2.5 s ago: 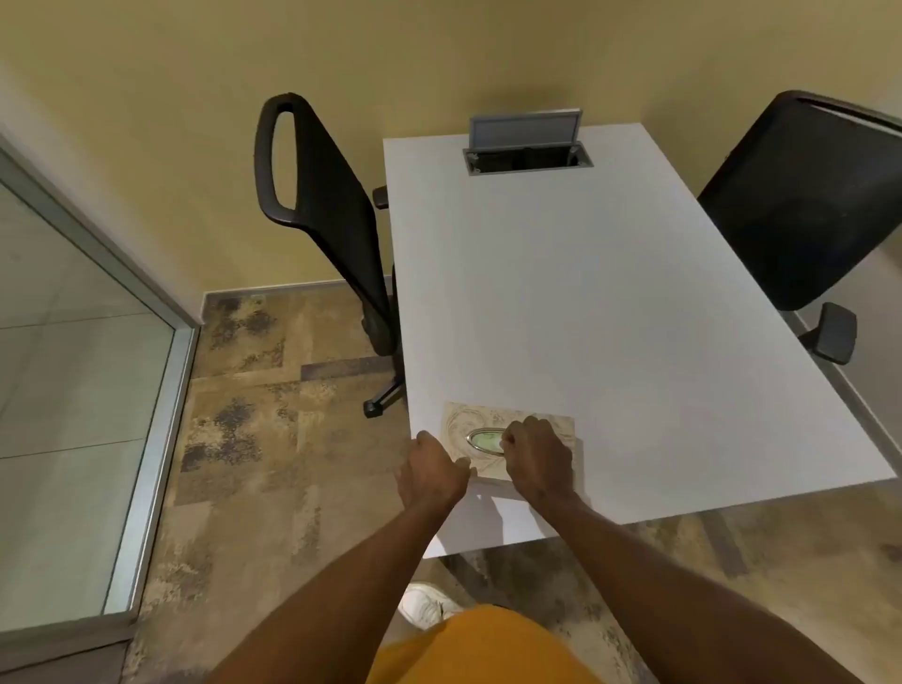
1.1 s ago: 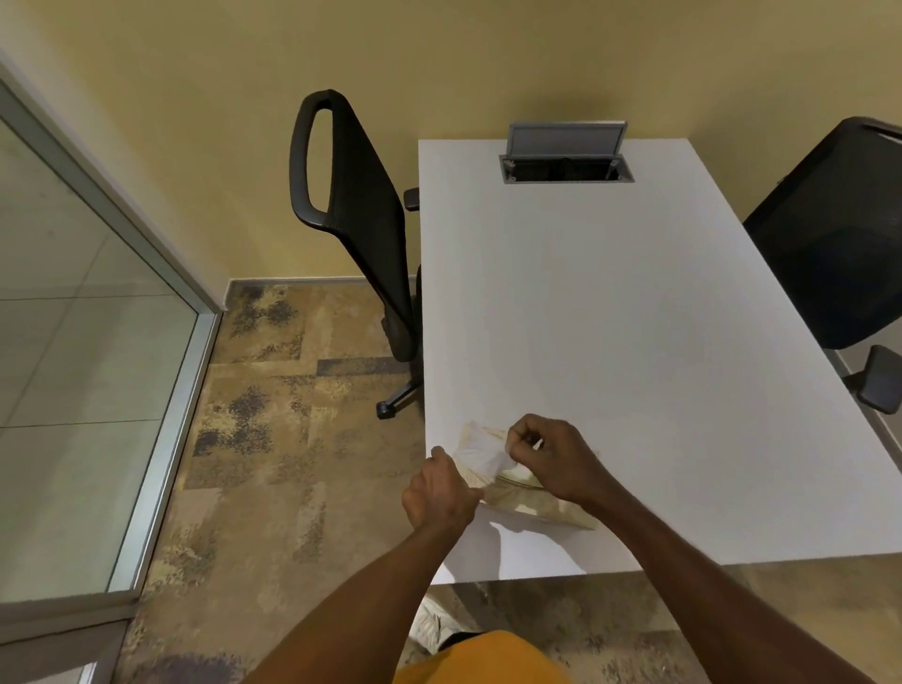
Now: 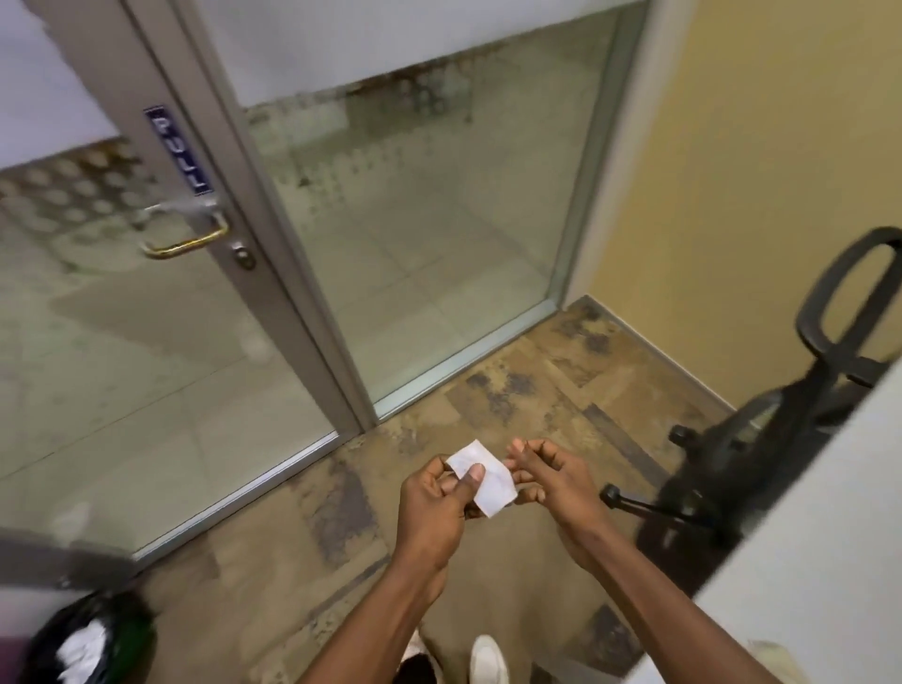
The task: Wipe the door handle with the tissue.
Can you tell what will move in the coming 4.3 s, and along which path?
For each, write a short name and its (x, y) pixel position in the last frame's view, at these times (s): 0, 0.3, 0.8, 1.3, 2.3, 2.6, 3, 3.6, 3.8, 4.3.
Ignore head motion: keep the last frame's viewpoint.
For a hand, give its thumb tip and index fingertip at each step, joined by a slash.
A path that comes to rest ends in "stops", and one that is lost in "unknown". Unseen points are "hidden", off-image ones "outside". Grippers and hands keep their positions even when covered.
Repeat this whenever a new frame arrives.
white tissue: (483, 477) (379, 444) (285, 405) (270, 328) (210, 230) (212, 232) (202, 237) (147, 244) (130, 248) (146, 303)
left hand: (476, 468)/(478, 461) (374, 439)/(377, 424) (260, 401)/(272, 410) (245, 322)/(244, 332) (28, 102)/outside (27, 114)/outside (24, 115)/outside (28, 117)/outside (31, 118)/outside (26, 186)/outside
right hand: (511, 446)/(508, 457) (387, 434)/(392, 422) (282, 389)/(297, 393) (268, 315)/(272, 315) (238, 247)/(206, 220) (244, 258)/(207, 222) (228, 273)/(187, 229) (159, 275)/(125, 243) (126, 280)/(107, 262) (161, 296)/(138, 285)

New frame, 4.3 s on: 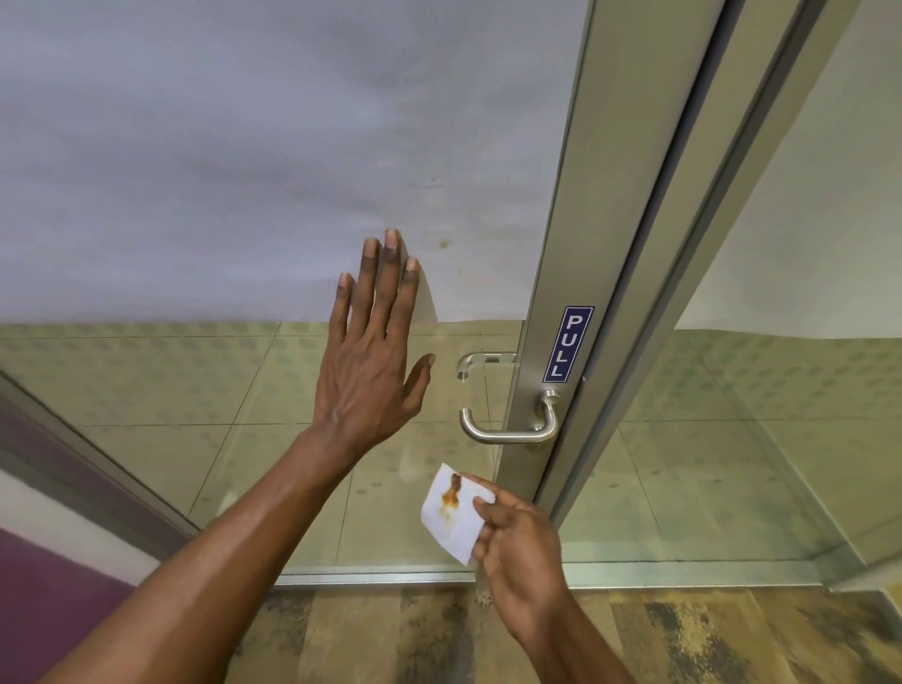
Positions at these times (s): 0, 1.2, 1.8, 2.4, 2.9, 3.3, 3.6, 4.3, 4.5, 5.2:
white tissue: (455, 512) (537, 522) (541, 516) (549, 420) (545, 419) (548, 435) (531, 440) (470, 429) (502, 436) (477, 434)
left hand: (424, 350)/(396, 259) (524, 482)/(525, 504) (513, 494)/(514, 483) (478, 353)/(470, 319) (466, 324)/(436, 251) (464, 326)/(440, 253) (464, 328)/(441, 256) stops
right hand: (472, 510)/(457, 485) (566, 530)/(539, 515) (549, 504)/(553, 491) (563, 423)/(557, 412) (571, 432)/(551, 414) (558, 423)/(556, 417) (541, 448)/(545, 429) (466, 438)/(489, 431) (505, 454)/(522, 430) (482, 456)/(505, 448)

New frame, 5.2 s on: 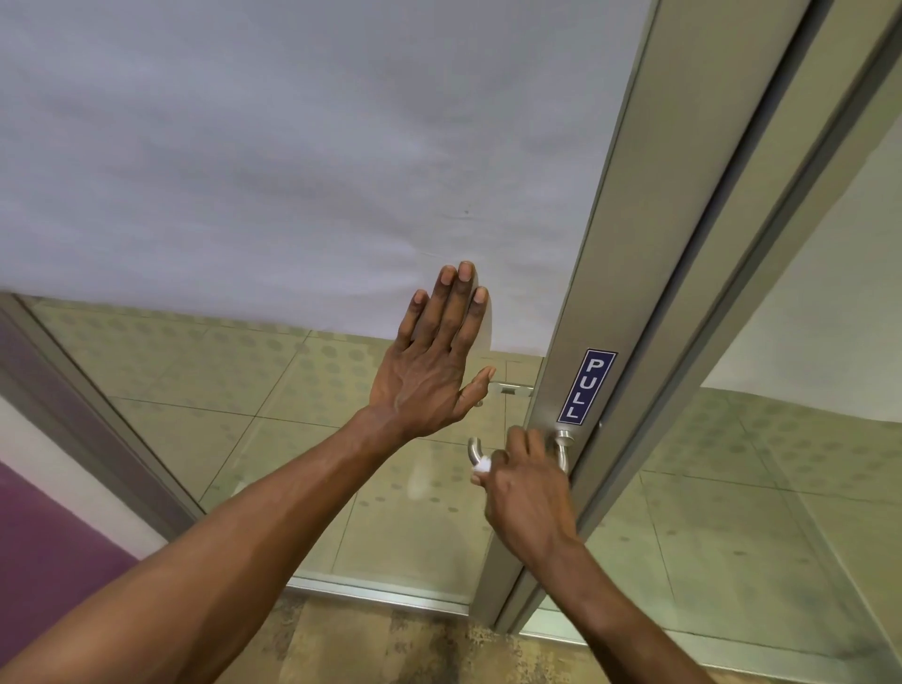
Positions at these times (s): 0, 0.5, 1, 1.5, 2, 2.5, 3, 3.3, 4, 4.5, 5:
white tissue: (482, 465) (488, 463) (494, 460) (546, 468) (586, 435) (557, 434) (575, 442) (577, 455) (540, 448) (573, 456) (566, 434)
right hand: (484, 489)/(509, 483) (478, 437)/(471, 440) (508, 496)/(506, 453) (567, 501)/(565, 452) (591, 441)/(603, 433) (563, 463)/(568, 431) (574, 449)/(584, 448) (567, 460)/(577, 464) (528, 461)/(532, 453) (563, 463)/(570, 462) (577, 453)/(577, 435)

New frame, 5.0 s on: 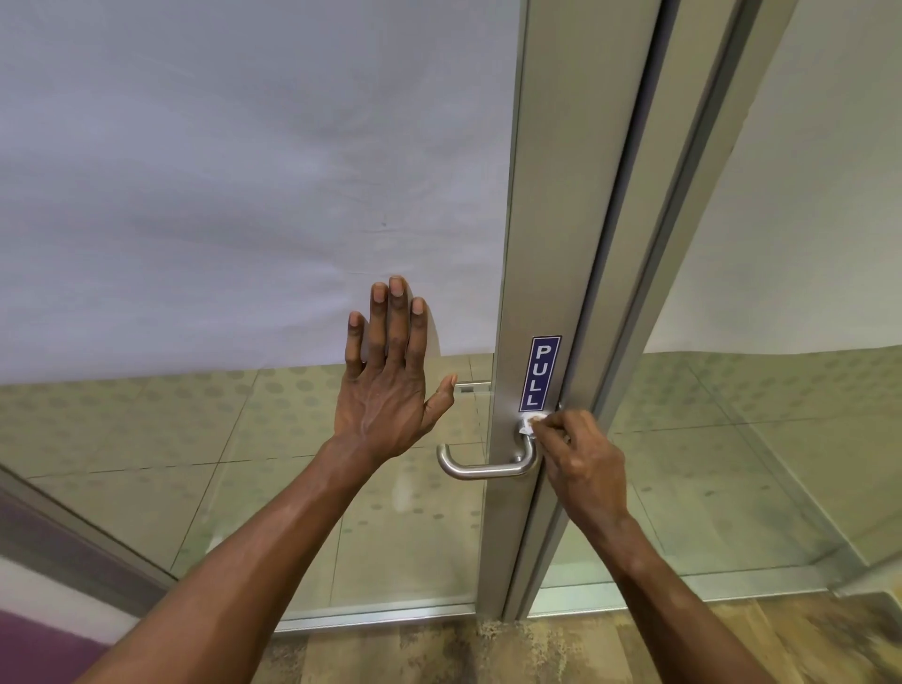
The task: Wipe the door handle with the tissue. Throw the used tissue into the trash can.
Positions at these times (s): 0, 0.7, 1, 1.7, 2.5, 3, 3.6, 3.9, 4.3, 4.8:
white tissue: (531, 422) (532, 424) (532, 425) (508, 449) (454, 461) (442, 457) (379, 566) (308, 628) (257, 680) outside
left hand: (449, 368)/(405, 297) (450, 369)/(406, 297) (452, 367)/(407, 297) (451, 369)/(407, 298) (446, 375)/(408, 298) (394, 396)/(403, 318) (317, 514)/(302, 487) (302, 615)/(301, 616) (254, 680)/outside outside
right hand: (545, 438)/(542, 421) (517, 445)/(528, 439) (550, 453)/(545, 426) (514, 488)/(513, 462) (448, 488)/(449, 449) (436, 488)/(432, 452) (384, 599)/(370, 550) (321, 628)/(298, 610) (273, 656)/(255, 655) outside

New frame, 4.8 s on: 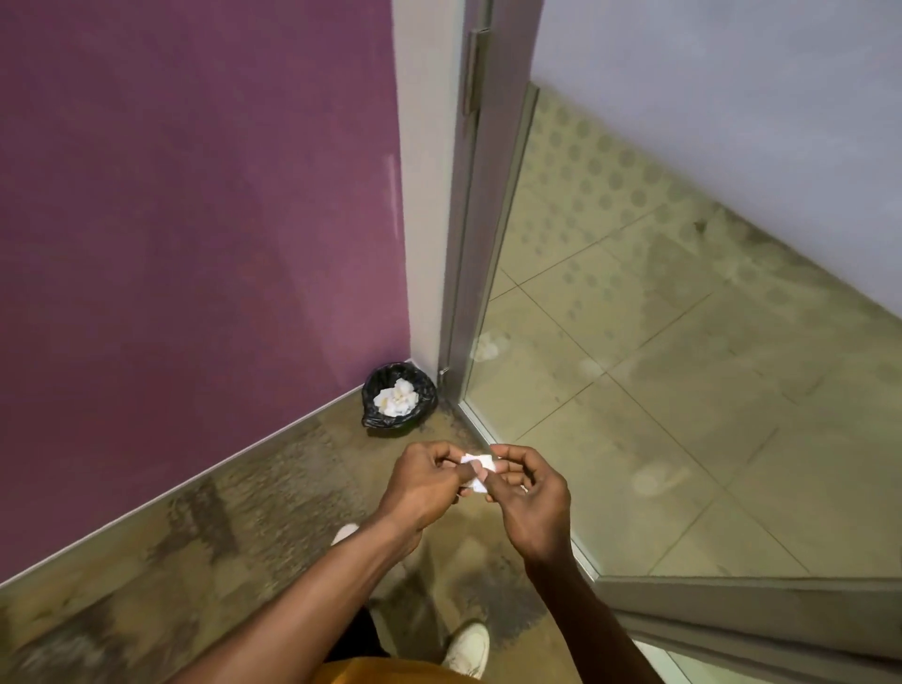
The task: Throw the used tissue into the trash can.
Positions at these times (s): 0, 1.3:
white tissue: (478, 471) (390, 392)
left hand: (479, 463)/(476, 469) (319, 424)/(307, 435)
right hand: (482, 466)/(494, 452) (400, 395)/(395, 392)

